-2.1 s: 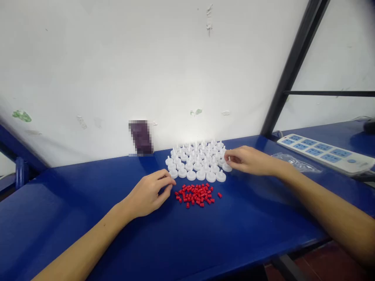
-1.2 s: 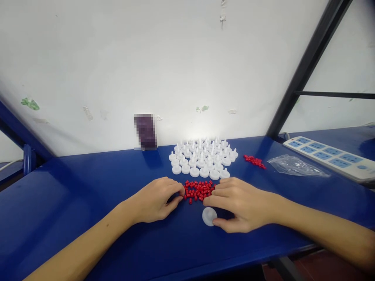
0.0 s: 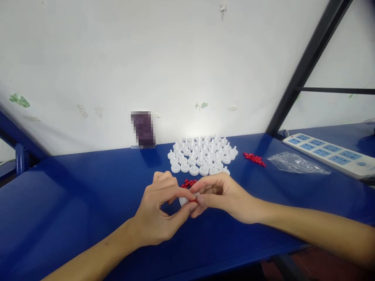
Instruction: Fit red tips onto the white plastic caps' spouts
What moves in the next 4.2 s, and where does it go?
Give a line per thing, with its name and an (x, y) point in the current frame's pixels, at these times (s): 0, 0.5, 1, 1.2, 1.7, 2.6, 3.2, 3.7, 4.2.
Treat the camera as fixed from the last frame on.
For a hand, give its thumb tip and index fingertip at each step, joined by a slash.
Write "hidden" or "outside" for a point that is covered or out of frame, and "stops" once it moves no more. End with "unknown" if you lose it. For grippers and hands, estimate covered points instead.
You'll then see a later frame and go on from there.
white plastic spout cap: (185, 201) (190, 205) (186, 197) (184, 199) (184, 202) (186, 219) (187, 219) (187, 217) (190, 219)
small red tip: (194, 200) (198, 198) (202, 196) (201, 197) (198, 200) (198, 214) (199, 211) (200, 209) (204, 215)
left hand: (194, 200)/(195, 202) (196, 207)/(201, 210) (198, 203)/(183, 204) (198, 205)/(180, 205) (198, 208)/(182, 209) (192, 217)/(182, 221) (198, 211)/(184, 217) (210, 231)/(186, 214) (209, 228)/(184, 221)
right hand: (198, 202)/(188, 195) (201, 214)/(195, 205) (202, 202)/(197, 198) (203, 201)/(202, 201) (198, 204)/(197, 203) (197, 216)/(206, 225) (194, 211)/(201, 228) (199, 213)/(213, 222) (201, 218)/(212, 228)

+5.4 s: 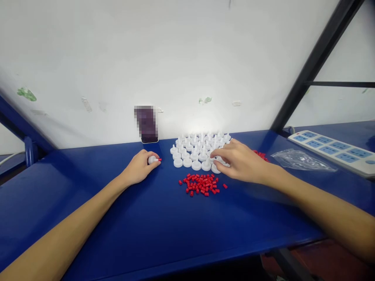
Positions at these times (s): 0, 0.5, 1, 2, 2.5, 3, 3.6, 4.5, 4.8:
white plastic spout cap: (216, 168) (216, 167) (215, 168) (182, 187) (188, 200) (188, 204) (191, 206) (193, 202) (189, 198)
small red tip: (160, 160) (155, 154) (152, 154) (144, 153) stops
left hand: (162, 160)/(159, 160) (157, 156)/(154, 155) (150, 148)/(146, 144) (190, 190)/(178, 194) (199, 208)/(186, 204) (199, 207)/(188, 207) (199, 200)/(190, 205) (198, 184)/(194, 207) (204, 197)/(193, 208)
right hand: (217, 163)/(212, 162) (218, 163)/(218, 161) (214, 162)/(220, 166) (202, 192)/(199, 192) (202, 193)/(200, 193) (203, 195)/(200, 193) (203, 197)/(210, 206) (206, 196)/(208, 206) (203, 199)/(207, 209)

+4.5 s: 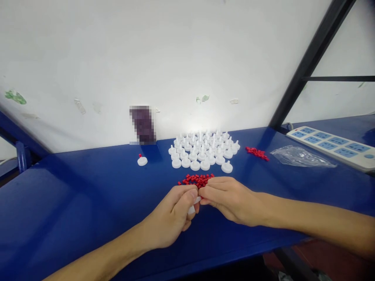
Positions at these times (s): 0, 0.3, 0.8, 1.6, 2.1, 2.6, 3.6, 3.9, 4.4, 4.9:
white plastic spout cap: (192, 207) (188, 203) (191, 210) (192, 210) (178, 188) (156, 164) stops
white plastic spout cap: (195, 165) (195, 165) (195, 165) (195, 165) (195, 165) (195, 166) (170, 175) (172, 177) (175, 179) (181, 188)
small red tip: hidden (201, 199) hidden hidden hidden hidden (154, 160) stops
left hand: (198, 187)/(194, 211) (203, 201)/(193, 213) (200, 207)/(193, 210) (206, 221)/(197, 220) (190, 186)/(187, 196) (163, 163)/(158, 163) (178, 173)/(168, 183) (180, 176)/(169, 185) (183, 180)/(174, 185) (188, 192)/(187, 188)
right hand: (206, 200)/(208, 209) (203, 202)/(207, 213) (201, 203)/(213, 212) (207, 212)/(213, 209) (201, 202)/(202, 188) (196, 162)/(196, 158) (199, 172)/(196, 170) (192, 198)/(185, 192) (190, 190)/(191, 193) (197, 183)/(194, 182)

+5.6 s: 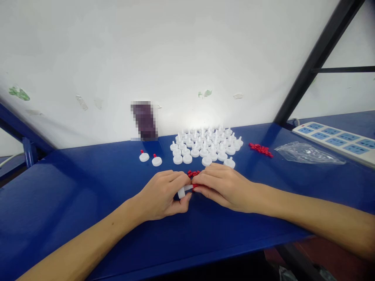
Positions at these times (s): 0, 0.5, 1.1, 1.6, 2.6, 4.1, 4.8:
white plastic spout cap: (183, 191) (187, 202) (190, 198) (189, 199) (193, 193) (190, 202) (194, 207)
small red tip: (195, 186) (198, 194) hidden hidden hidden (206, 194) hidden
left hand: (188, 192)/(187, 194) (200, 208)/(192, 201) (199, 198)/(192, 194) (203, 202)/(193, 210) (206, 203)/(199, 197) (203, 207)/(194, 203) (209, 218)/(200, 209)
right hand: (198, 190)/(195, 187) (200, 196)/(207, 204) (197, 189)/(211, 200) (205, 195)/(210, 202) (203, 191)/(212, 199) (204, 200)/(207, 197) (202, 205)/(215, 211)

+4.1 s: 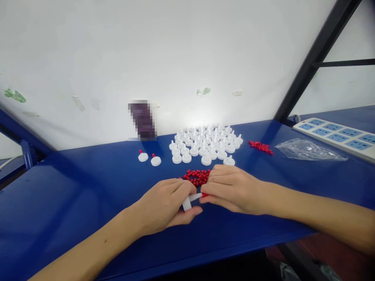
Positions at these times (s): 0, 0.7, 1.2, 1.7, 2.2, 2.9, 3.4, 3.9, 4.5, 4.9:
white plastic spout cap: (188, 203) (192, 208) (191, 199) (170, 166) (163, 163) stops
white plastic spout cap: (206, 160) (206, 160) (206, 160) (206, 160) (207, 160) (165, 168) (177, 188) (185, 203) (185, 195) (187, 197)
small red tip: (204, 194) hidden hidden (170, 163) (162, 159) (160, 158) stops
left hand: (202, 207)/(193, 203) (208, 218)/(199, 209) (200, 201)/(196, 196) (173, 167)/(174, 166) (162, 157)/(166, 154) (174, 165)/(170, 177) (183, 184)/(184, 192) (197, 209)/(187, 207) (199, 206)/(191, 202) (200, 205)/(191, 203)
right hand: (202, 201)/(206, 197) (201, 206)/(215, 211) (198, 198)/(212, 201) (213, 157)/(211, 154) (211, 158)/(210, 159) (202, 190)/(192, 185) (199, 192)/(196, 193) (203, 201)/(198, 198) (204, 194)/(197, 192) (202, 194)/(198, 193)

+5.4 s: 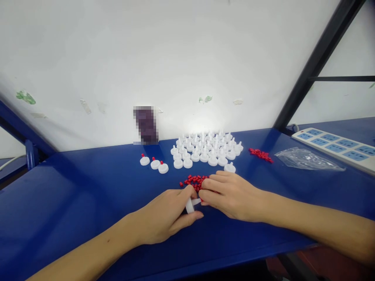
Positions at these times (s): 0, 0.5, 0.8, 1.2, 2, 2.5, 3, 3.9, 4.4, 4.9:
white plastic spout cap: (190, 205) (194, 213) (194, 213) (197, 210) (192, 206) (177, 178) (172, 167) (164, 170) (155, 165) (155, 165)
white plastic spout cap: (230, 168) (230, 168) (230, 168) (230, 168) (230, 168) hidden hidden (217, 176) (208, 180) (182, 183)
small red tip: (202, 201) (203, 205) hidden hidden hidden (184, 171) (173, 162) (163, 165) (153, 159) (153, 159)
left hand: (201, 215)/(195, 210) (205, 218)/(195, 216) (204, 216)/(196, 213) (204, 209)/(196, 208) (200, 206)/(194, 209) (184, 182)/(182, 177) (174, 171)/(170, 166) (171, 170)/(168, 161) (190, 189)/(191, 181) (189, 189)/(188, 183)
right hand: (203, 201)/(205, 200) (205, 207)/(213, 217) (204, 207)/(213, 217) (203, 201)/(218, 213) (202, 203)/(208, 211) (219, 162)/(225, 162) (223, 167)/(227, 170) (219, 174)/(217, 175) (215, 181)/(207, 181) (208, 192)/(202, 188)

